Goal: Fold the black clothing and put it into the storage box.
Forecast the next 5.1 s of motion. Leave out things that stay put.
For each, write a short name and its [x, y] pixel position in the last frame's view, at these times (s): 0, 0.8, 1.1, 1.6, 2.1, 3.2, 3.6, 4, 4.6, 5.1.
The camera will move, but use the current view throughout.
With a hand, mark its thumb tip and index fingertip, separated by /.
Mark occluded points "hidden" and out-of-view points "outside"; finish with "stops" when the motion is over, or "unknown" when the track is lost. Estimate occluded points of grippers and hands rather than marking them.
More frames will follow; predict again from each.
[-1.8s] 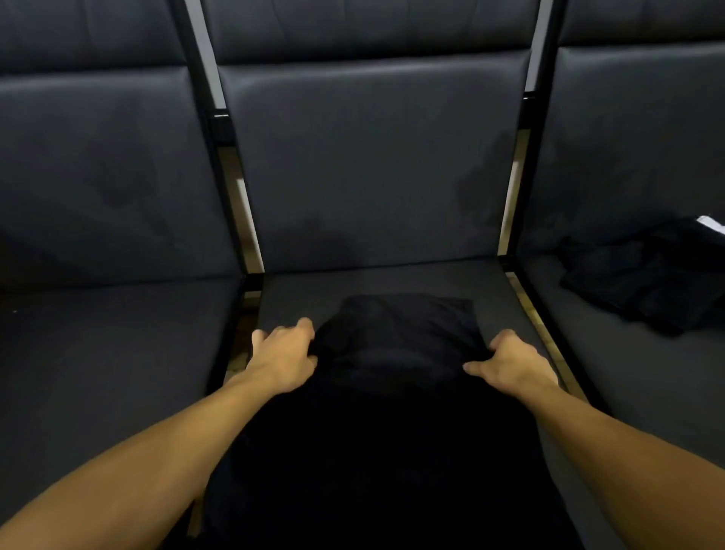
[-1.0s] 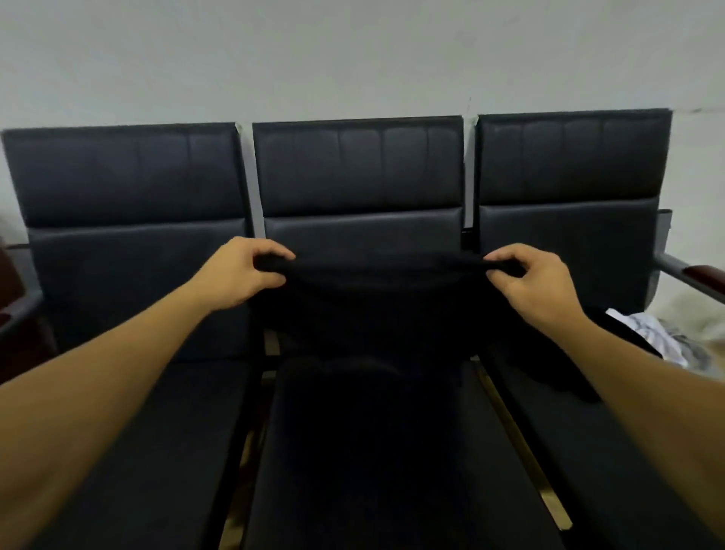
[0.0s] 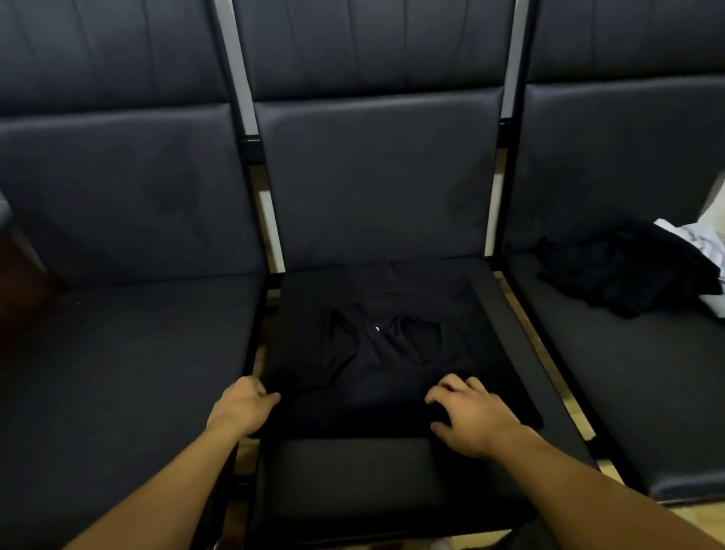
black T-shirt: [387, 354] [407, 349] [409, 349] [402, 357] [398, 375] [387, 377] [384, 374] [396, 369] [394, 370] [334, 384]
left hand: [279, 392]/[265, 400] [343, 381]/[357, 366] [389, 415]/[388, 386] [348, 413]/[349, 368] [323, 403]/[324, 415] [357, 399]/[342, 351] [341, 422]/[331, 346] [418, 433]/[390, 364] [416, 446]/[392, 371] [415, 447]/[386, 416]
right hand: [429, 421]/[424, 395] [416, 408]/[416, 379] [409, 389]/[429, 383] [451, 393]/[452, 369] [438, 396]/[444, 388] [439, 374]/[438, 343] [444, 369]/[448, 337] [454, 375]/[476, 341] [452, 356]/[449, 341] [353, 348]/[328, 330]

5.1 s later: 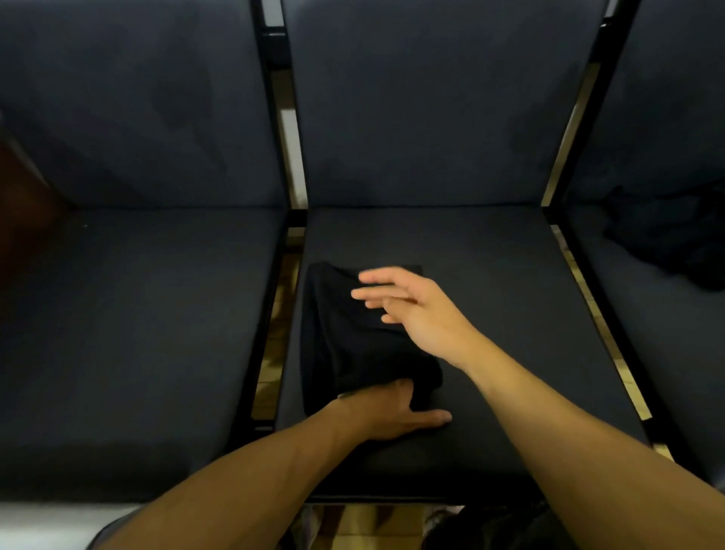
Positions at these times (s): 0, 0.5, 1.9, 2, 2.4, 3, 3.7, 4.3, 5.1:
black T-shirt: [362, 338] [383, 307] [377, 238] [309, 228] hidden hidden outside outside hidden
left hand: [448, 413]/[414, 374] [435, 403]/[401, 383] [328, 255]/[344, 201] [261, 266]/[275, 194] unknown
right hand: [389, 300]/[361, 277] [403, 320]/[393, 312] [425, 254]/[413, 200] [376, 243]/[359, 171] outside unknown

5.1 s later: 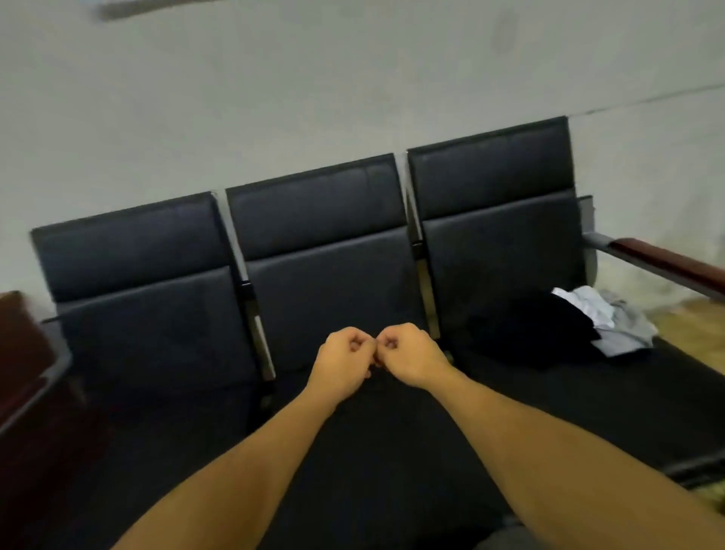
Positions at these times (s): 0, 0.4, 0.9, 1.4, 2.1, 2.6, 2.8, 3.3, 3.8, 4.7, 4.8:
black garment: [535, 331] [535, 331] [535, 331] [519, 351] [535, 324] [561, 292] [551, 286] [424, 334] [335, 369] [314, 362] [310, 357]
white garment: [587, 304] [587, 304] [587, 304] [579, 323] [558, 366] [551, 369] stops
gray garment: [626, 329] [626, 329] [626, 329] [623, 335] [613, 391] [639, 374] stops
left hand: [372, 342]/[380, 347] [500, 358]/[500, 364] [529, 367]/[525, 354] [516, 376]/[517, 341] [530, 281]/[529, 289] [564, 234]/[580, 238] [587, 204]/[565, 222] [403, 239]/[407, 249] [265, 271]/[258, 288] [210, 278]/[220, 275] [198, 284]/[212, 277]
right hand: [378, 348]/[375, 361] [519, 373]/[519, 369] [550, 334]/[565, 310] [544, 353]/[558, 345] [593, 363]/[592, 363] [589, 278]/[593, 275] [579, 244]/[573, 237] [418, 255]/[417, 276] [304, 283]/[308, 298] [327, 297]/[331, 301] [359, 283]/[357, 289]

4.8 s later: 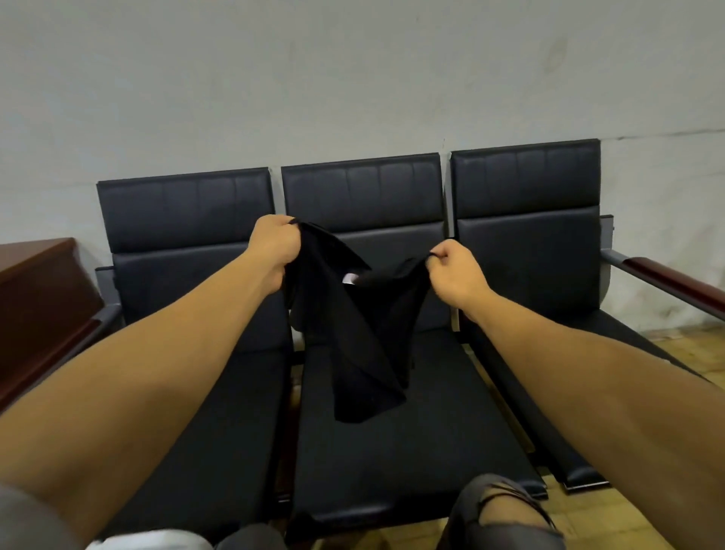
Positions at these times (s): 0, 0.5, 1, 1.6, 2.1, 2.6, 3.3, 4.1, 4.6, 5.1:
black garment: [360, 323] [381, 377] [357, 356] [373, 357] [364, 346] [394, 355] [389, 364] [392, 407] [382, 382] [386, 274]
left hand: [299, 241]/[312, 236] [314, 215]/[310, 237] [370, 274]/[381, 271] [278, 267]/[286, 269] [296, 257]/[313, 254] [373, 291]/[379, 292] [291, 304]/[302, 302] [340, 395]/[317, 378] [327, 349]/[326, 350] [327, 225]/[336, 215]
right hand: [431, 257]/[428, 262] [473, 267]/[460, 273] [358, 313]/[354, 275] [412, 316]/[415, 314] [435, 296]/[427, 291] [386, 305]/[376, 310] [487, 299]/[475, 296] [436, 387]/[442, 370] [429, 346]/[437, 342] [454, 236]/[453, 237]

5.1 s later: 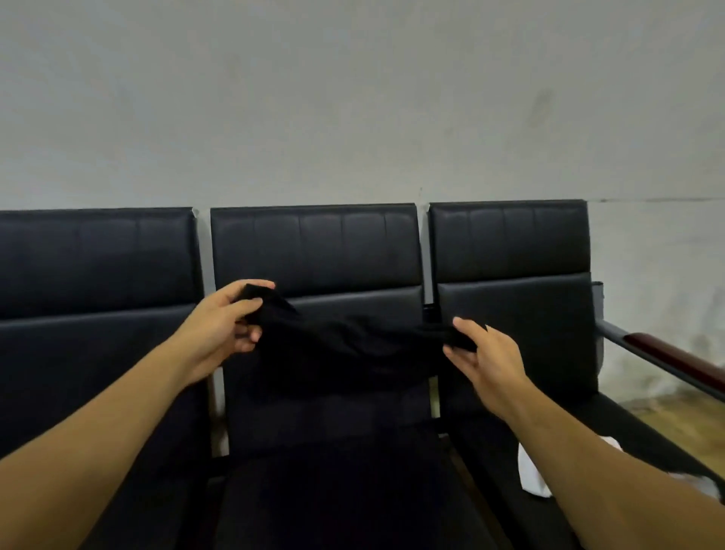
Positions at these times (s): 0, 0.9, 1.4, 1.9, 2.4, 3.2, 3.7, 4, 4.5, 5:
black garment: [351, 380] [368, 530] [402, 518] [381, 530] outside outside outside outside outside outside
left hand: [261, 302]/[276, 287] outside [363, 531]/[376, 510] outside/[333, 529] outside outside outside outside outside outside
right hand: [453, 325]/[450, 326] outside outside outside outside outside outside [438, 533]/[428, 527] [432, 514]/[435, 506] outside/[391, 539]

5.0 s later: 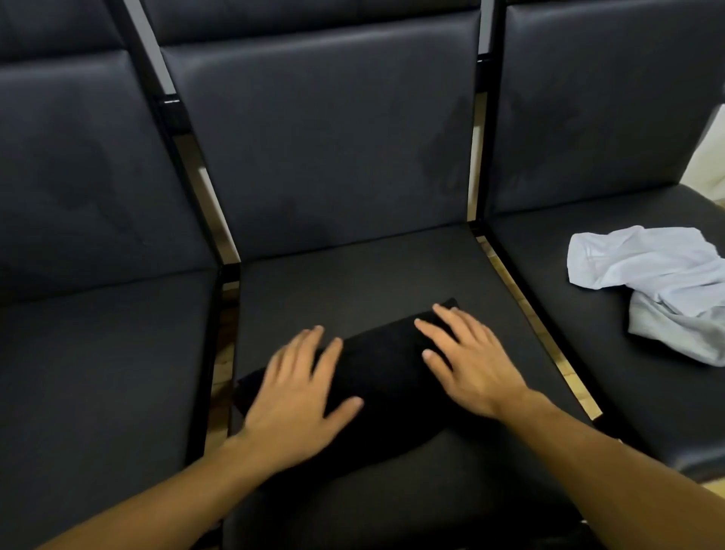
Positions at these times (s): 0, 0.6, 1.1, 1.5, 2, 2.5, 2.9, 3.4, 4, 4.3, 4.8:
black garment: [368, 391] [383, 400] [378, 368] [392, 314] [383, 207] outside hidden hidden outside outside outside
left hand: [355, 399]/[333, 344] [372, 375]/[389, 316] [364, 326]/[383, 292] [384, 285]/[402, 246] [356, 168]/[355, 172] outside unknown
right hand: [429, 350]/[420, 322] [414, 414]/[440, 365] [429, 336]/[440, 309] [419, 288]/[424, 250] [410, 171]/[412, 176] outside unknown

